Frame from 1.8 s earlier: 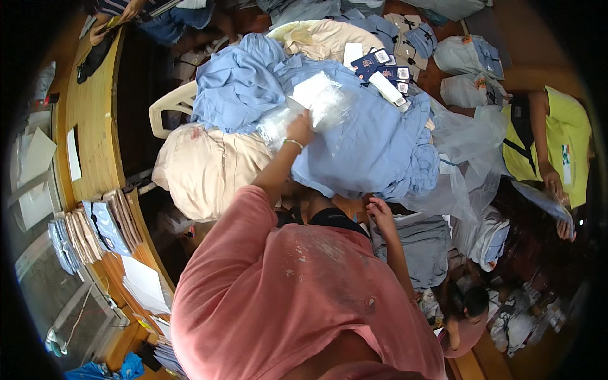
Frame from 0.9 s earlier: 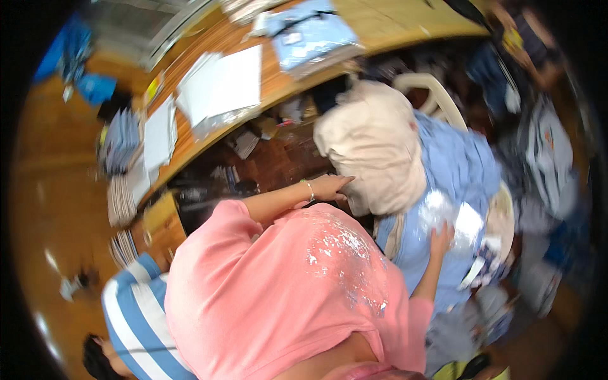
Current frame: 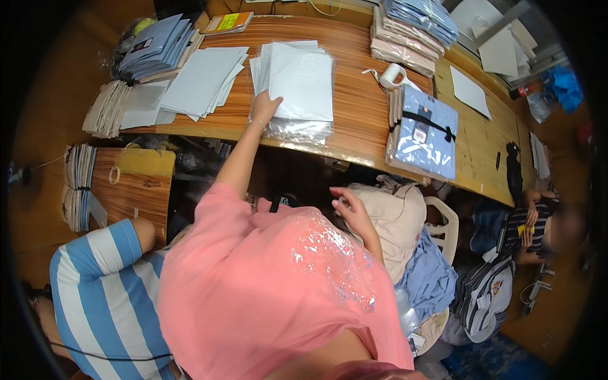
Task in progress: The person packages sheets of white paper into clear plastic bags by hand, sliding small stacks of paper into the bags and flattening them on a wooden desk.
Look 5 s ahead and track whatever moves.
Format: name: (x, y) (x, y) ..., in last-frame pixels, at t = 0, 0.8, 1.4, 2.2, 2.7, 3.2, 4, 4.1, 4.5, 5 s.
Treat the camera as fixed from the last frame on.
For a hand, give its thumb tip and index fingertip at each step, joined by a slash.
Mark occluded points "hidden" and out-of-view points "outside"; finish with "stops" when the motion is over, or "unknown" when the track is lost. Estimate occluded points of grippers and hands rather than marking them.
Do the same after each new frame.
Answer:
stack of clear bags with white sheets: (295, 89) (304, 62) (292, 44) (259, 101) (281, 87) (276, 63) (280, 52) stops
left hand: (282, 102)/(267, 93) (273, 72)/(273, 64) (264, 55)/(271, 44) (227, 118)/(219, 119) (246, 101)/(248, 84) (256, 93)/(253, 84) (289, 88)/(294, 92) (298, 70)/(301, 66) (308, 83)/(314, 71) (309, 85)/(315, 72)
right hand: (334, 202)/(333, 190) (327, 102)/(338, 87) (355, 77)/(382, 59) (299, 113)/(302, 109) (343, 101)/(347, 83) (333, 88)/(345, 78) (302, 97)/(298, 84) (297, 104)/(293, 93) (299, 105)/(294, 95) (298, 102)/(294, 98)

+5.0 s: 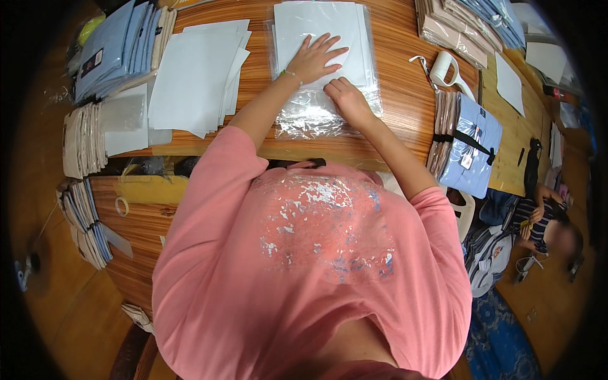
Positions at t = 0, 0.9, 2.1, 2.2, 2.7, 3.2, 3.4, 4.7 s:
white paper sheet: (319, 41) (329, 56) (329, 56) (329, 56) (321, 58) (333, 79) (331, 78) (184, 77)
clear plastic bag: (323, 66) (328, 77) (330, 76) (330, 76) (319, 74) (323, 92) (321, 90) outside
left hand: (341, 66)/(347, 49) (317, 140)/(318, 125) (289, 128)/(273, 117) (287, 128)/(272, 117) (300, 112)/(301, 104) (292, 102)/(285, 100) (291, 104)/(284, 101) (172, 115)/(157, 120)
right hand: (332, 97)/(328, 92) (358, 142)/(350, 128) (366, 124)/(377, 119) (373, 122)/(382, 114) (319, 102)/(316, 94) (311, 111)/(300, 104) (322, 97)/(312, 87) (338, 51)/(341, 36)

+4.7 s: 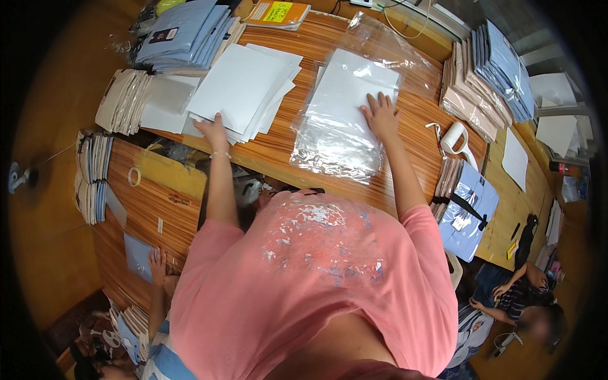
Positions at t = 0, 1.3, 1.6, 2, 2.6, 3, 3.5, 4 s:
white paper sheet: (234, 87) (252, 88) stops
left hand: (212, 115)/(197, 114) (336, 134)/(335, 132) (332, 139)/(335, 136) (325, 162)/(332, 157) (325, 165)/(330, 158) (298, 144)/(300, 139) (296, 137)/(295, 133) (292, 141)/(302, 139)
right hand: (366, 106)/(372, 93) (340, 119)/(343, 100) unknown

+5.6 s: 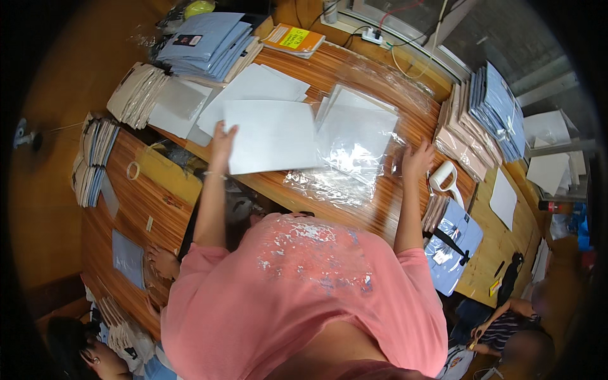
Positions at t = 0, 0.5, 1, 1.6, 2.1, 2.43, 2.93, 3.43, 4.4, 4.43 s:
white paper sheet: (271, 136) (234, 112) (249, 108) stops
clear plastic bag: (359, 144) (352, 128) (369, 96) (380, 108) stops
white paper sheet: hidden hidden (352, 127) (352, 127) (352, 137) (353, 137) (356, 138) (356, 138) (352, 130) (353, 129)
left hand: (237, 126)/(233, 124) (204, 135)/(198, 133) (317, 143)/(317, 125) (350, 149)/(354, 139) (351, 157)/(361, 143) unknown
right hand: (405, 144)/(419, 138) (367, 141)/(372, 129) (369, 123)/(374, 113) (332, 182)/(333, 171) (330, 182)/(329, 180) (319, 207)/(318, 202) (328, 199)/(330, 194) (356, 206)/(355, 205) (354, 212)/(353, 207) (354, 212)/(353, 208)

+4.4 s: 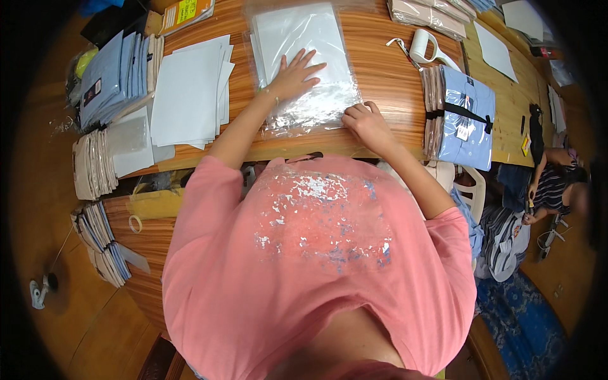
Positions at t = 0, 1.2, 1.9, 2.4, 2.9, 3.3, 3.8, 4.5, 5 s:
white paper sheet: (300, 46) (301, 47) (301, 47) (301, 47) (301, 47) (307, 50) (318, 61) (264, 92) (167, 108)
clear plastic bag: (306, 68) (299, 68) (302, 63) (302, 63) (304, 65) (300, 64) (304, 77) (307, 46) (284, 12)
left hand: (320, 82)/(325, 65) (289, 118)/(282, 110) (290, 127)/(287, 123) (285, 120)/(283, 119) (282, 120)/(264, 110) (273, 115)/(260, 104) (289, 112)/(287, 107) (223, 116)/(225, 113) (164, 154)/(167, 149)
right hand: (351, 125)/(347, 122) (350, 120)/(342, 117) (357, 116)/(350, 110) (350, 111)/(352, 108) (360, 107)/(371, 94) (336, 130)/(336, 104) (326, 89)/(325, 71) (319, 51)/(317, 34) (311, 51)/(312, 31)

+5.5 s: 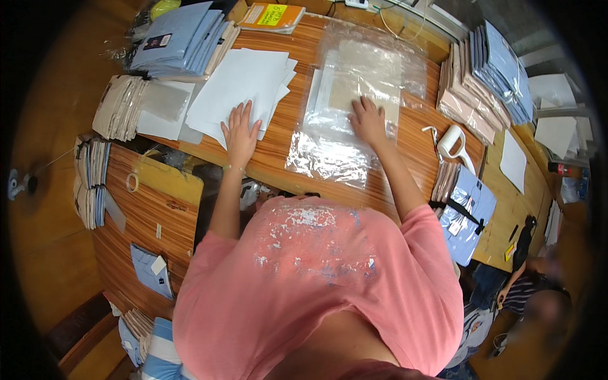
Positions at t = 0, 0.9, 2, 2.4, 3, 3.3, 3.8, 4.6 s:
clear plastic bag: (364, 81) (379, 68) stops
white sheet with brown back: (365, 85) (364, 106) (376, 91) (351, 104) (360, 107) (359, 104) (359, 98) (361, 97)
clear plastic bag: hidden (359, 117) (376, 98) (351, 114) (354, 121) (352, 121) (350, 119) (346, 126)
left hand: (262, 123)/(247, 106) (353, 122)/(360, 117) (353, 122)/(359, 104) (348, 131)/(361, 125) (363, 126)/(376, 118) (371, 127)/(381, 117) (368, 121)/(379, 113) (371, 115)/(383, 107)
right hand: (352, 117)/(355, 100) (350, 151)/(347, 139) (400, 132)/(397, 124) (356, 159)/(351, 146) (355, 151)/(353, 146) (357, 152)/(357, 150) (357, 147)/(353, 142) (359, 189)/(354, 180)

